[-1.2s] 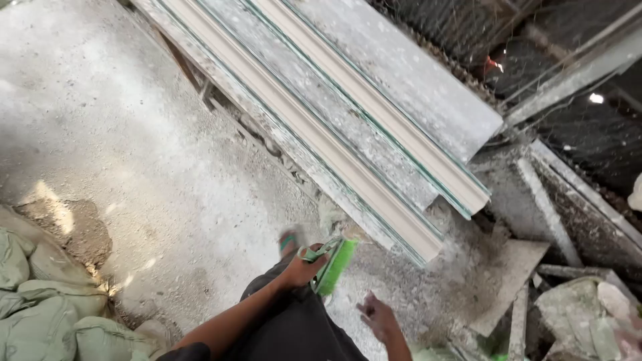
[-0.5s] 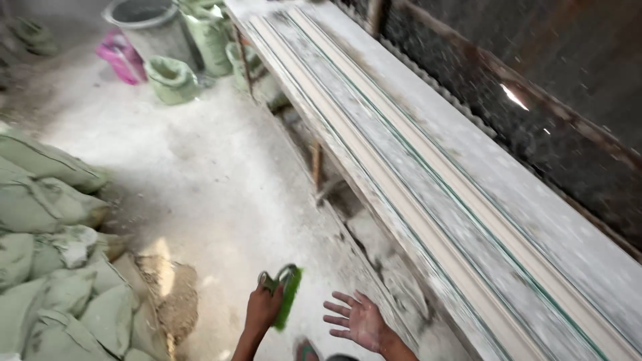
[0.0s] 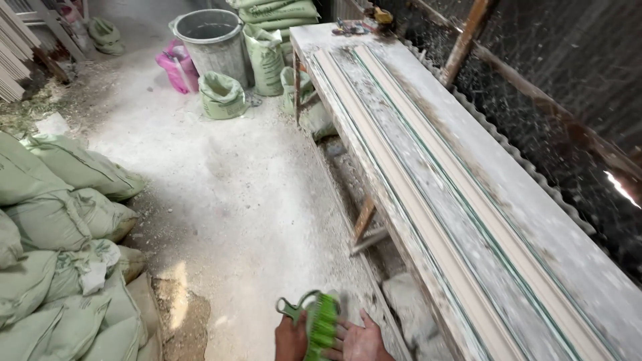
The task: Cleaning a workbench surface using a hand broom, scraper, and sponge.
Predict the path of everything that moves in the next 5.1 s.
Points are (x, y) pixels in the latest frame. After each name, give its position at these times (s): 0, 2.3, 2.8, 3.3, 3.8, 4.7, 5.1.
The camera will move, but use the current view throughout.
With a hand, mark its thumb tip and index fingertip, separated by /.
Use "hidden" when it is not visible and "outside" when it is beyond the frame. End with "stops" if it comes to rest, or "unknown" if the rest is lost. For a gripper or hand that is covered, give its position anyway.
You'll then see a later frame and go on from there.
green hand broom: (317, 321) hidden outside outside hidden hidden hidden

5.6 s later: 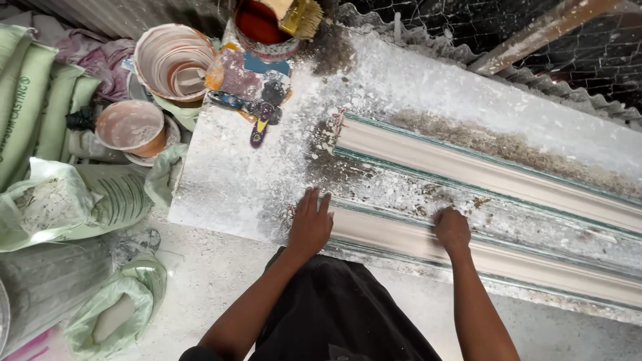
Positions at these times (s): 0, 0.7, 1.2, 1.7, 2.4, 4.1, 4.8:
long cream cornice mold with green edges: (487, 180) (487, 180) (487, 180) (487, 180) (487, 180) (573, 201) (541, 168)
left hand: (330, 213)/(329, 193) (231, 178)/(242, 177) (316, 215)/(302, 197) (325, 219)/(318, 213) (340, 163)/(332, 151) unknown
right hand: (435, 221)/(438, 223) (317, 217)/(315, 200) (345, 225)/(341, 212) (432, 253)/(436, 236) (445, 237)/(457, 225) outside (635, 187)/(603, 194)

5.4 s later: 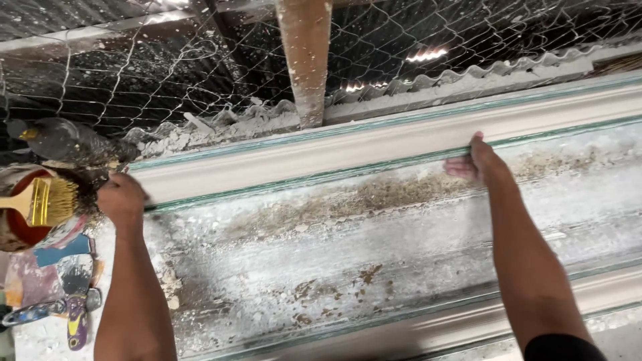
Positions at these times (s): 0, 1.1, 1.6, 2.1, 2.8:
long cream cornice mold with green edges: (391, 142) (421, 177) stops
long cream cornice mold with green edges: (456, 326) (456, 326) (497, 325) (462, 333) (460, 336)
left hand: (114, 173)/(138, 187) (185, 290)/(164, 282) unknown
right hand: (483, 132)/(464, 154) (471, 270)/(468, 285) (457, 341)/(475, 335) (444, 355)/(459, 344) (456, 350)/(469, 347)

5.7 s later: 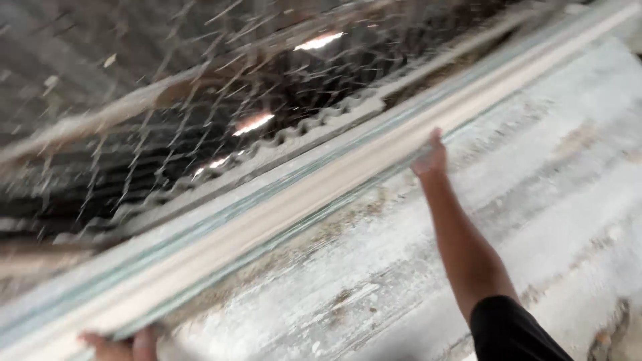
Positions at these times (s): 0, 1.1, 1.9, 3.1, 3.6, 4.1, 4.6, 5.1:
long cream cornice mold with green edges: (321, 189) (258, 217) (265, 217) (92, 275) stops
left hand: (139, 323)/(98, 317) (94, 317)/(128, 313) (106, 317)/(144, 327) outside outside outside outside outside
right hand: (439, 131)/(425, 127) (442, 133)/(438, 134) (448, 135)/(442, 153) outside outside outside outside outside

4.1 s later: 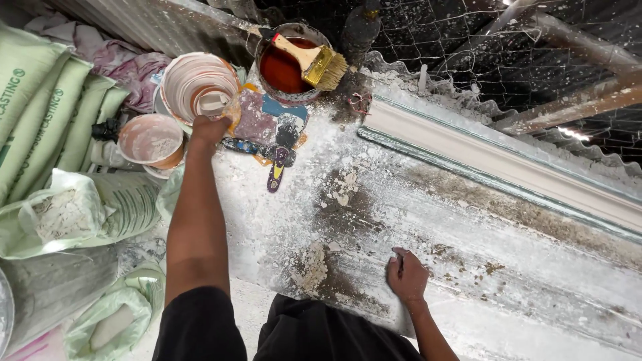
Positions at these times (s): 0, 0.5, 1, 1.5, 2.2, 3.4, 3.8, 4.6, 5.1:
scraper with purple and yellow handle: (280, 160) (280, 160) (291, 185) (273, 289) (305, 267) (370, 270) (399, 279) (439, 298) (289, 232)
left hand: (227, 120)/(217, 126) (223, 118)/(215, 119) (276, 206)/(285, 184) (247, 308)/(264, 299) (274, 281)/(296, 273) (354, 274)/(367, 271) (387, 277)/(397, 278) (419, 295)/(435, 298) (251, 234)/(281, 234)
right hand: (395, 257)/(397, 250) (393, 258)/(393, 251) (392, 257)/(393, 249) (365, 311)/(370, 296) (359, 321)/(385, 315) (389, 298)/(415, 301) (392, 300)/(417, 303) stops

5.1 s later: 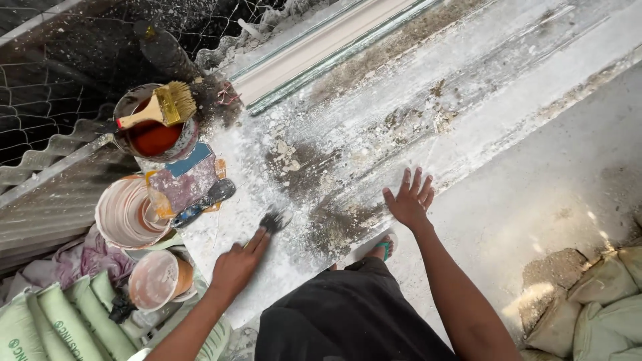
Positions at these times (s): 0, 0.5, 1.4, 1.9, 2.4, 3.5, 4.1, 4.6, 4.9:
scraper with purple and yellow handle: (269, 225) (305, 182) (283, 159) (270, 143) (266, 128) (379, 223) (462, 197) (562, 134) (615, 102)
left hand: (245, 255)/(264, 232) (288, 206)/(305, 191) (268, 183)/(282, 165) (249, 164)/(269, 149) (245, 149)/(264, 135) (360, 239)/(380, 227) (445, 210)/(461, 201) (541, 150)/(553, 141) (593, 116)/(605, 108)
right hand: (385, 191)/(410, 170) (387, 184)/(411, 169) (387, 185)/(409, 169) (390, 184)/(412, 169) (394, 184)/(417, 169) (448, 203)/(449, 190) (486, 196)/(460, 196) (589, 154)/(557, 154) (634, 134)/(601, 136)

